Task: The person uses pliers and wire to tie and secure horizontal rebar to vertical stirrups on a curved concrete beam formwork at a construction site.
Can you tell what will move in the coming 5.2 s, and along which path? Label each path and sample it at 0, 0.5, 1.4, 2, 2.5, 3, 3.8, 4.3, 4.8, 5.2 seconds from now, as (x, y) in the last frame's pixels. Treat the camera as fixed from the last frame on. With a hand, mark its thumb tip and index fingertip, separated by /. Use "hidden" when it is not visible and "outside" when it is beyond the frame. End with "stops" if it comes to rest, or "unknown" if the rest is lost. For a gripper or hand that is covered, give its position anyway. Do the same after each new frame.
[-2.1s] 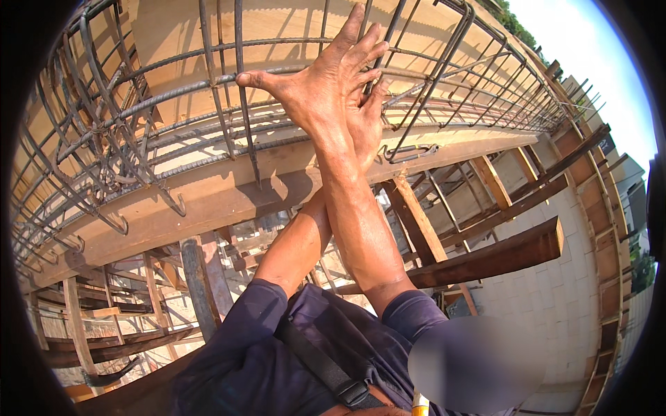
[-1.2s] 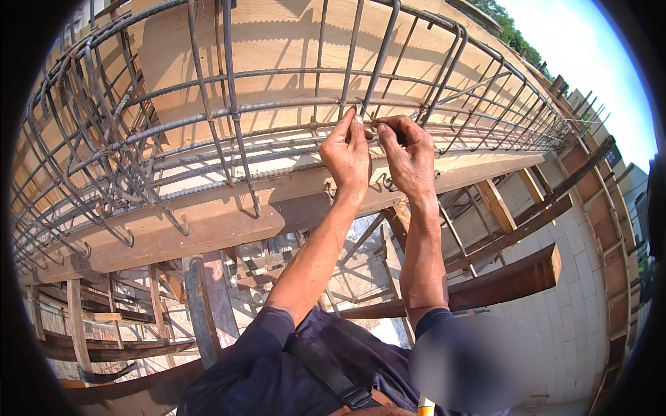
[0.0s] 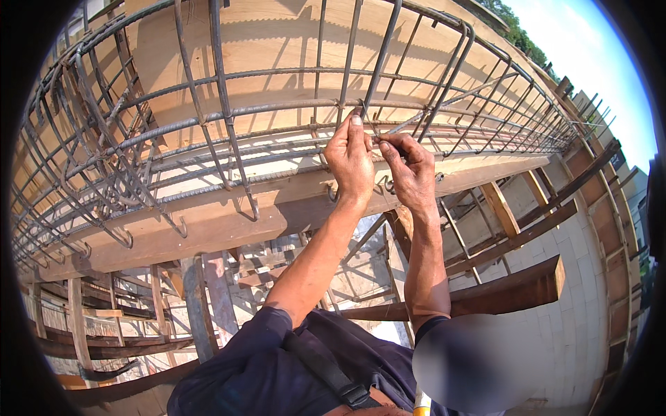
black pliers with yellow bands: (438, 177) (438, 177) (438, 177) (438, 177) (438, 177) (438, 177) (427, 194) (426, 223) (308, 217) (219, 209)
thin tie wire: (370, 135) (382, 99) (378, 124) (374, 151) (359, 175) (369, 170) (372, 136) stops
left hand: (355, 119)/(369, 120) (368, 111)/(365, 112) (363, 122)/(365, 115) (374, 165)/(376, 148) (339, 152)/(341, 139) (357, 120)/(375, 122) (372, 122)/(373, 124) (373, 125)/(370, 129) (374, 136)/(366, 126) (377, 148)/(372, 136)
right hand: (384, 144)/(381, 139) (399, 93)/(398, 86) (392, 124)/(398, 110) (368, 127)/(370, 119) (381, 120)/(368, 120) (419, 177)/(440, 190) (398, 184)/(431, 184) (441, 208)/(436, 209) (411, 210)/(406, 202) (417, 193)/(418, 161)

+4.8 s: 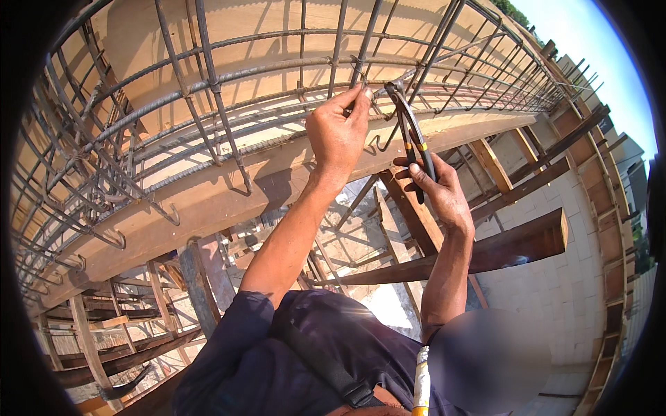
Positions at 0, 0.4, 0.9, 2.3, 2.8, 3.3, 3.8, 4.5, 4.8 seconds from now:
black pliers with yellow bands: (413, 140) (223, 152) (81, 282) (231, 137) (233, 148) (295, 115) (306, 94) (256, 97) (220, 110)
thin tie wire: (368, 92) (367, 90) (364, 97) (462, 189) hidden hidden hidden hidden hidden
left hand: (367, 93)/(357, 84) (372, 105)/(365, 93) (368, 105)/(370, 106) (397, 60)/(392, 90) (391, 59)/(404, 87) (403, 58)/(402, 89) (396, 58)/(400, 93) (403, 64)/(408, 95) (381, 73)/(398, 94)
right hand: (411, 166)/(404, 159) (416, 148)/(413, 116) (395, 156)/(400, 171) (424, 167)/(443, 137) (421, 144)/(423, 169) (437, 157)/(455, 136) (441, 173)/(458, 131) (421, 173)/(439, 179) (418, 182)/(416, 176)

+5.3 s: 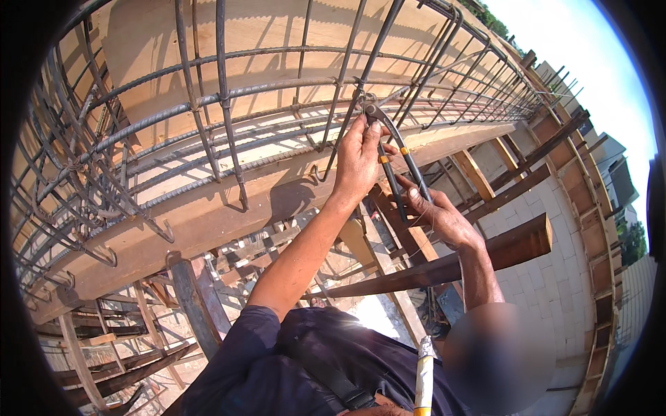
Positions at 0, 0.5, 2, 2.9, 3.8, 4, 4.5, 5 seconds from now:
black pliers with yellow bands: (393, 154) (391, 226) (403, 150) (399, 153) (398, 156) (395, 151) (405, 147) (405, 142)
thin tie wire: (375, 166) (372, 126) (363, 132) (356, 125) (369, 124) (373, 124) (384, 123) (389, 129)
left hand: (377, 124)/(386, 124) (375, 117)/(367, 118) (358, 143)/(359, 137) (355, 139)/(358, 135) (395, 142)/(380, 159) (393, 139)/(375, 161) (402, 139)/(387, 158) (409, 147)/(395, 163)
right hand: (408, 198)/(399, 188) (429, 257)/(399, 234) (419, 200)/(408, 166) (394, 169)/(405, 199) (405, 173)/(391, 193) (405, 169)/(391, 168) (419, 157)/(405, 172) (400, 164)/(420, 193)

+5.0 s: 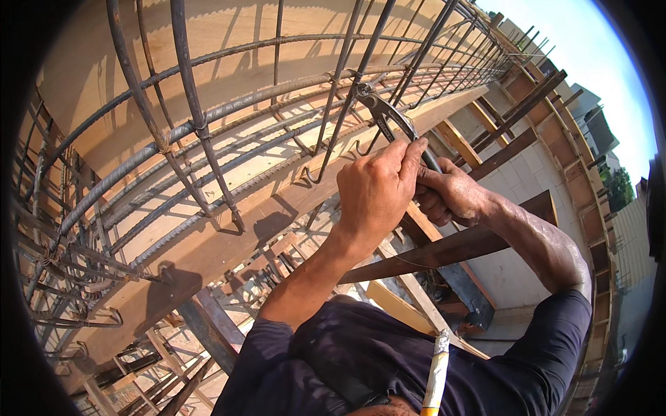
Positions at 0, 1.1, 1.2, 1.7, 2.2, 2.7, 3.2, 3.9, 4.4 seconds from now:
black pliers with yellow bands: (409, 137) (415, 151) (409, 146) (416, 134) (422, 132) (432, 89) (424, 135) (417, 141) (412, 202)
thin tie wire: (392, 127) (353, 149) (353, 148) (359, 142) (359, 140) (386, 134) (392, 125) (386, 123) (380, 120)
left hand: (418, 146)/(402, 163) (345, 162)/(333, 188) (342, 165)/(332, 190) (349, 170)/(341, 194) (350, 175)/(336, 204) (389, 166)/(374, 189) (410, 136)/(416, 136) (422, 121)/(420, 136) (381, 113)/(357, 139)
right hand: (406, 162)/(431, 190) (420, 173)/(412, 157) (415, 168)/(406, 151) (424, 154)/(424, 154) (427, 148)/(427, 147) (458, 100)/(461, 96) (432, 189)/(429, 167) (435, 152)/(430, 188) (424, 217)/(400, 197)

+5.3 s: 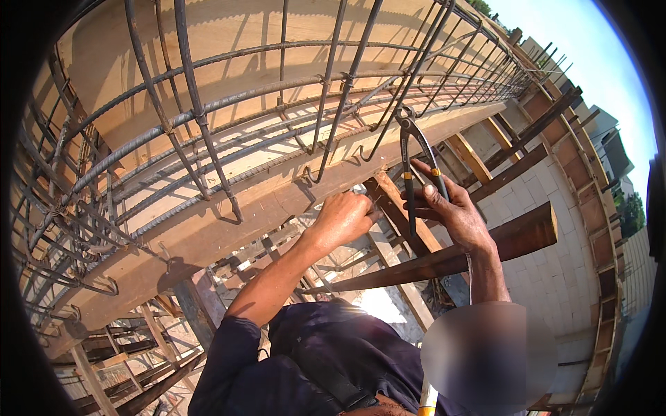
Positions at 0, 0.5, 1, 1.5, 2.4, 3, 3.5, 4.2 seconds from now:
black pliers with yellow bands: (420, 168) (400, 144) (412, 133) (408, 136) (421, 121) (414, 124) (413, 131) (588, 124)
left hand: (377, 216)/(362, 218) (387, 276)/(373, 275) (397, 282)/(381, 280) (395, 219)/(385, 223) (405, 83)/(417, 97) (411, 84)/(419, 115) (405, 101)/(408, 119) (320, 160)/(303, 143)
right hand: (429, 184)/(415, 166) (410, 155)/(402, 140) (417, 140)/(411, 131) (407, 167)/(411, 151) (455, 157)/(445, 111) (445, 170)/(435, 130) (433, 171)/(427, 140) (578, 147)/(573, 131)

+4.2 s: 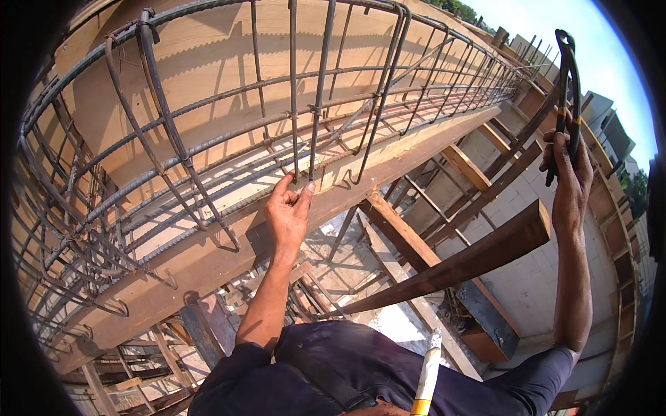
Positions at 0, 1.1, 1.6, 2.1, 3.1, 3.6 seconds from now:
black pliers with yellow bands: (567, 110) hidden hidden (511, 154) (506, 148) (503, 145)
left hand: (309, 187)/(294, 172) (305, 177)/(279, 172) (308, 191)/(287, 175) (377, 275)/(367, 245) (484, 224)/(488, 208) (436, 215)/(441, 205)

